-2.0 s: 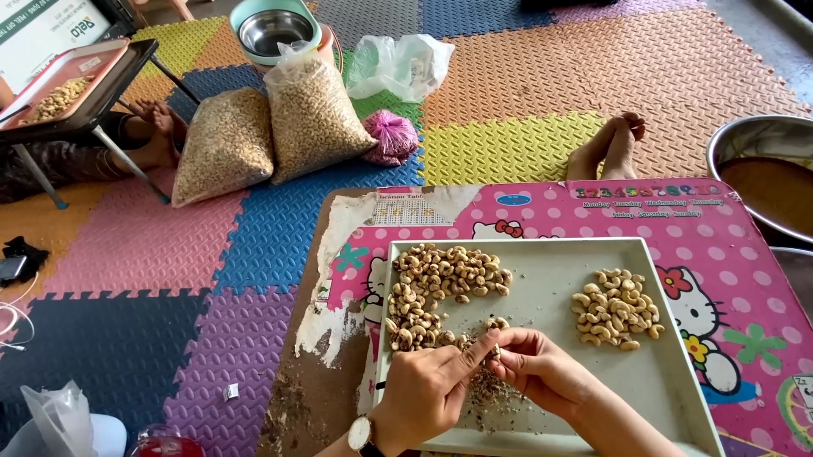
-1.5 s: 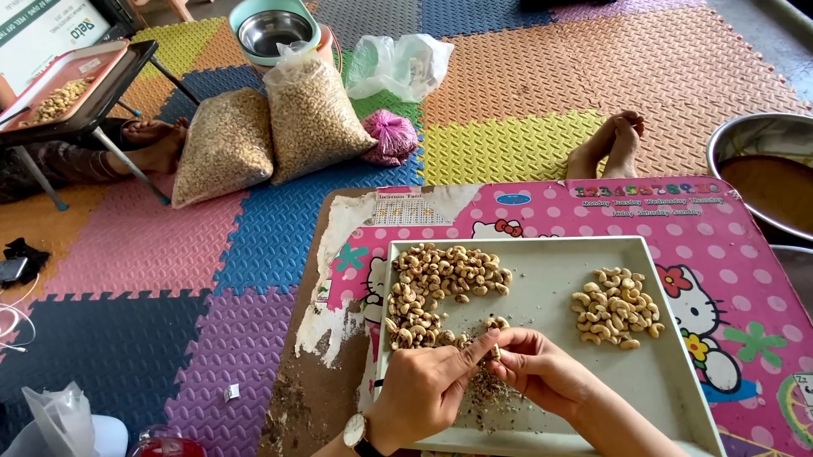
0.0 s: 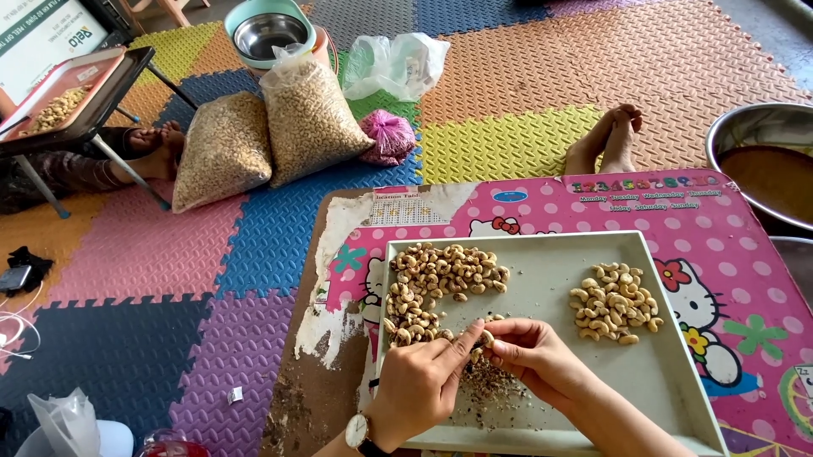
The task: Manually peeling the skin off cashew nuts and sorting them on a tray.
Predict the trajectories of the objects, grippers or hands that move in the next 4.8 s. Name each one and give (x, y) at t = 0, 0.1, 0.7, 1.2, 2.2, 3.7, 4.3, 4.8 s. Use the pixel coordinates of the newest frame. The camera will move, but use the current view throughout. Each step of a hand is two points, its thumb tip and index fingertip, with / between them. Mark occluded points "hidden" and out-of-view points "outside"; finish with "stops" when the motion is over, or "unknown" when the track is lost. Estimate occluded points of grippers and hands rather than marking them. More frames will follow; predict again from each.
right hand: (497, 346)/(486, 330) (498, 346)/(486, 330) (498, 348)/(486, 329) (496, 350)/(485, 331) (496, 353)/(485, 329) (503, 329)/(494, 326) (498, 341)/(493, 314) (494, 352)/(488, 320)

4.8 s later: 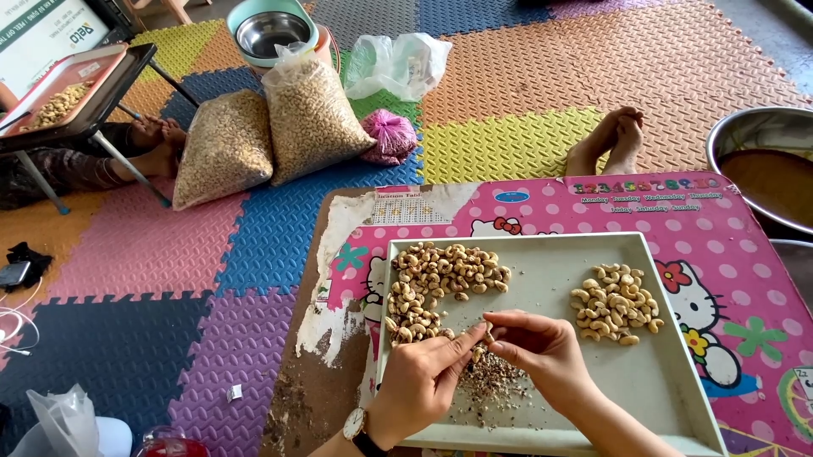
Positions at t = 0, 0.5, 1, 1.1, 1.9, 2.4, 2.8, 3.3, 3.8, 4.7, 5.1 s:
left hand: (463, 357)/(485, 324) (457, 360)/(484, 321) (453, 360)/(487, 324) (450, 362)/(487, 326) (450, 359)/(483, 323) (448, 359)/(482, 324) (453, 355)/(480, 326) (459, 358)/(481, 328) (454, 359)/(483, 329) (453, 358)/(482, 329) (456, 351)/(466, 324)

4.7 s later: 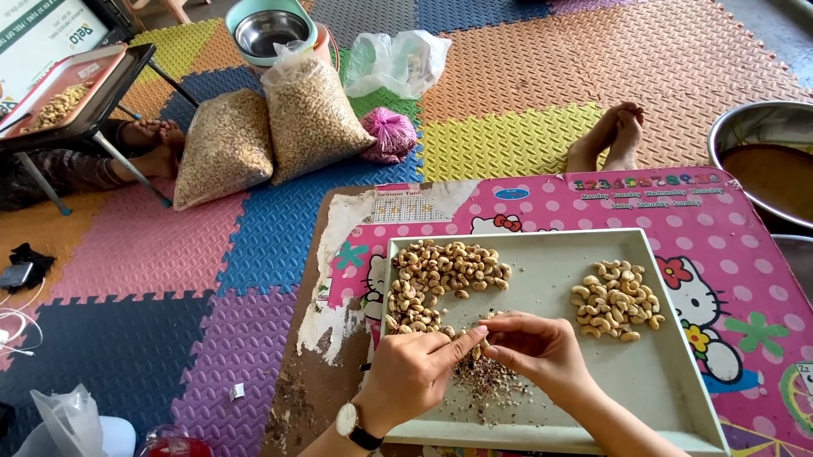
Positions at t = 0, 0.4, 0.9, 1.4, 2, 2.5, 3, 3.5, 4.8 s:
small black-handled peeling knife: (428, 350) (430, 349) (427, 353) (426, 345) (428, 349) (430, 353) (417, 343) (396, 318) (431, 355)
cashew nut: (484, 338) (486, 330) (477, 335) (479, 334) (475, 332) (478, 337) (514, 327) (569, 320) hidden
left hand: (454, 356)/(483, 327) (456, 349)/(467, 322) (457, 351)/(451, 355) (454, 341)/(449, 343) (456, 347)/(450, 352) (463, 353)/(460, 352) (450, 336)/(449, 338) (416, 313)/(413, 305) (461, 358)/(480, 329)
right hand: (490, 355)/(485, 329) (490, 352)/(489, 321) (483, 356)/(478, 323) (485, 359)/(479, 324) (485, 355)/(476, 325) (483, 353)/(476, 328) (503, 329)/(508, 331) (561, 304)/(576, 307) (499, 341)/(493, 330)

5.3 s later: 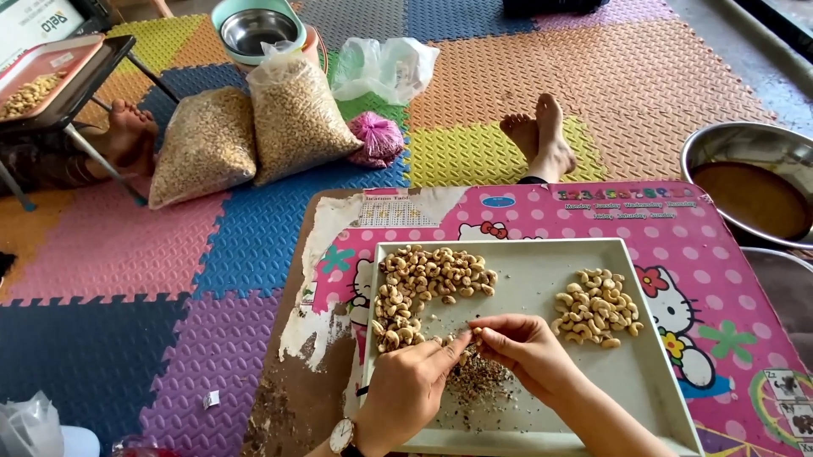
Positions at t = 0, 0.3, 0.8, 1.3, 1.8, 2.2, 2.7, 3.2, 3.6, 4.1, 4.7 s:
left hand: (440, 367)/(466, 329) (443, 359)/(467, 327) (442, 360)/(469, 328) (441, 355)/(466, 323) (442, 358)/(469, 323) (444, 353)/(461, 313) (441, 349)/(447, 319) (449, 357)/(468, 318) stops
right hand: (489, 335)/(475, 324) (489, 334)/(477, 323) (490, 334)/(479, 322) (485, 335)/(478, 321) (489, 332)/(477, 319) (490, 332)/(478, 316) (482, 340)/(470, 321) (484, 347)/(474, 323) (482, 353)/(473, 332) (482, 346)/(472, 332) (477, 354)/(472, 332)

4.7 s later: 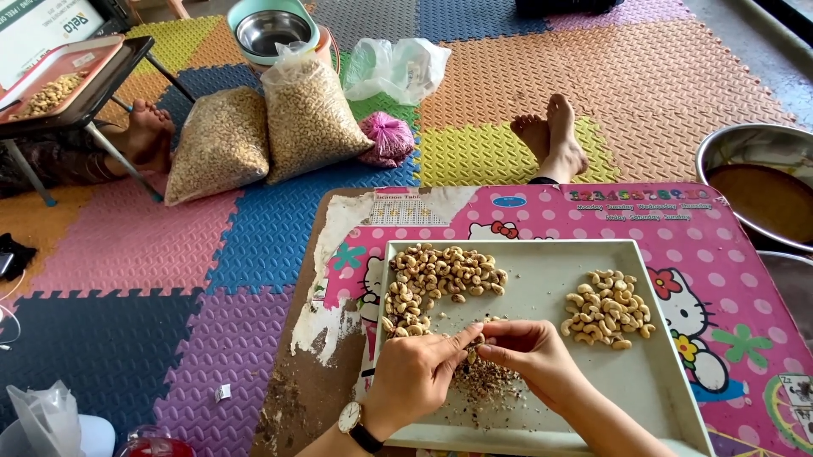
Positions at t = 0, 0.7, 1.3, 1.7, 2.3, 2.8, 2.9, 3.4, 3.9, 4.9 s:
small black-handled peeling knife: (427, 353) (427, 351) (441, 363) (432, 359) stops
right hand: (486, 354)/(481, 331) (490, 348)/(481, 329) (500, 328)/(486, 317) (497, 336)/(485, 324) (487, 349)/(481, 322) stops

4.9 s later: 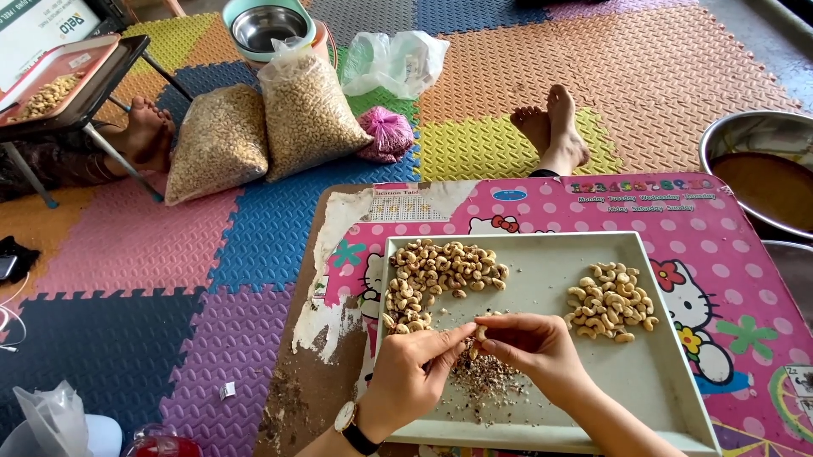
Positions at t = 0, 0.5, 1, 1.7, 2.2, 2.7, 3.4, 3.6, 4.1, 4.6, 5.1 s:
left hand: (458, 352)/(475, 324) (455, 352)/(477, 320) (458, 356)/(476, 326) (457, 352)/(468, 326) (460, 354)/(468, 332) (457, 354)/(467, 333) (447, 353)/(461, 327) (451, 351)/(461, 326) (457, 357)/(460, 341) (453, 353)/(459, 331) (459, 353)/(461, 340)

